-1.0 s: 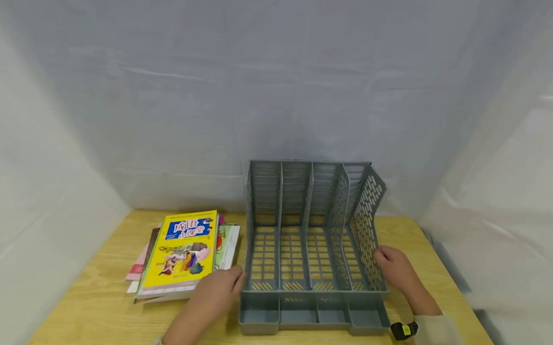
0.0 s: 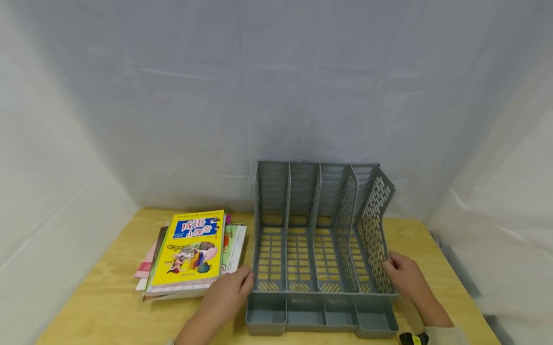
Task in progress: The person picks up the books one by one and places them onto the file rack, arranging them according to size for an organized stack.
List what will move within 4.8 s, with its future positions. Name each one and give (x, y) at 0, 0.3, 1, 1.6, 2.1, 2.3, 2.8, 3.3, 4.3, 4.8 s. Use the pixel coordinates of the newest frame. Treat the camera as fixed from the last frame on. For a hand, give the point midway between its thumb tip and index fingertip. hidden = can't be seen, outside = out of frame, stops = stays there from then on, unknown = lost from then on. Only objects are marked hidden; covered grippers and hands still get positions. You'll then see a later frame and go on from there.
yellow book with blue title panel: (190, 248) (190, 248) (190, 248) (190, 247) (187, 245) (186, 245) (185, 245) (186, 245) (175, 213) (175, 213)
left hand: (247, 276) (252, 278) (226, 261) (166, 253) (165, 251) (165, 249) (165, 248) (163, 248) (182, 239) (181, 238)
right hand: (374, 261) (371, 256) (379, 264) (378, 264) (380, 241) (377, 233) (372, 226) stops

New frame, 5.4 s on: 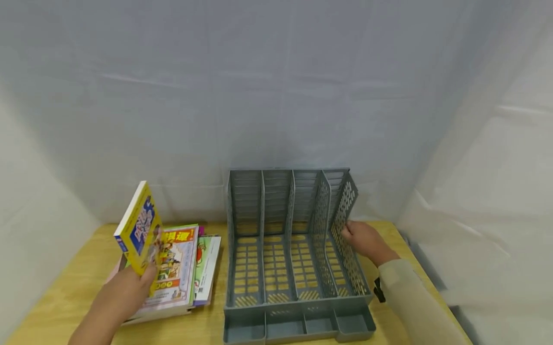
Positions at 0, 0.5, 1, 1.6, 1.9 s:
yellow book with blue title panel: (141, 230) (141, 231) (138, 231) (125, 238) hidden

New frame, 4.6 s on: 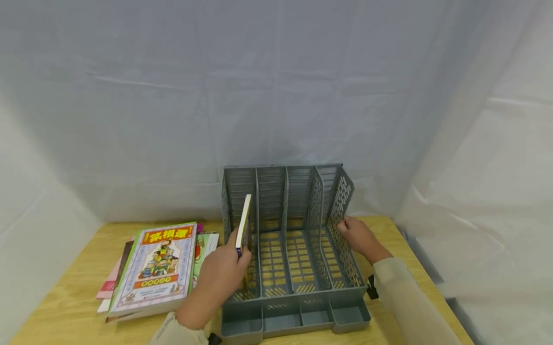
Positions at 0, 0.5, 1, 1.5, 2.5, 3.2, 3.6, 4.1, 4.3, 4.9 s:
left hand: (240, 235) (244, 232) (248, 234) (245, 234) (219, 259) (216, 268) (208, 269) (135, 266) (135, 279) (133, 276)
right hand: (335, 225) (334, 225) (334, 225) (334, 225) (334, 225) (340, 230) (341, 232) stops

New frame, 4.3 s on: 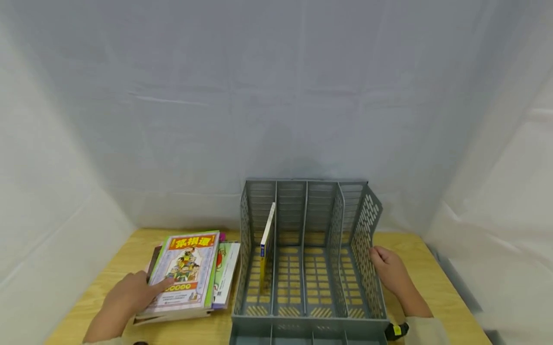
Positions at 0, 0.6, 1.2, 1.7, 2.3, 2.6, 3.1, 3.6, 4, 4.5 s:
lavender book with red title banner: (181, 271) (177, 270) (177, 270) (174, 232) (167, 243) (168, 243) (176, 241) (170, 237) (163, 233) hidden
left hand: (160, 281) (159, 278) (153, 275) (166, 247) (170, 257) (170, 257) (174, 260) (173, 259) (167, 255) unknown
right hand: (364, 253) (364, 253) (361, 252) (362, 252) (362, 253) (364, 247) (360, 239) stops

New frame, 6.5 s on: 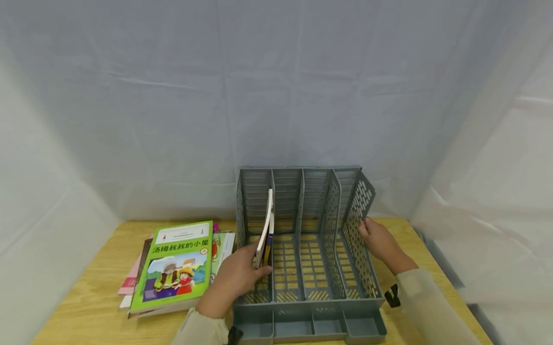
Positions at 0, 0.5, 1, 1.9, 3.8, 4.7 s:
left hand: (263, 253) (262, 250) (261, 246) (231, 257) (172, 264) (172, 262)

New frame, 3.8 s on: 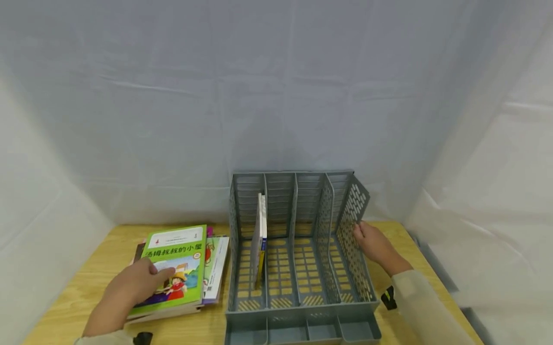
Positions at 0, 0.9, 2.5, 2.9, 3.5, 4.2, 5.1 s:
green illustrated book: (169, 269) (169, 269) (167, 269) (168, 268) (162, 270) (140, 235) (163, 242)
left hand: (163, 271) (163, 270) (139, 261) (140, 267) (136, 272) (119, 239) (160, 253)

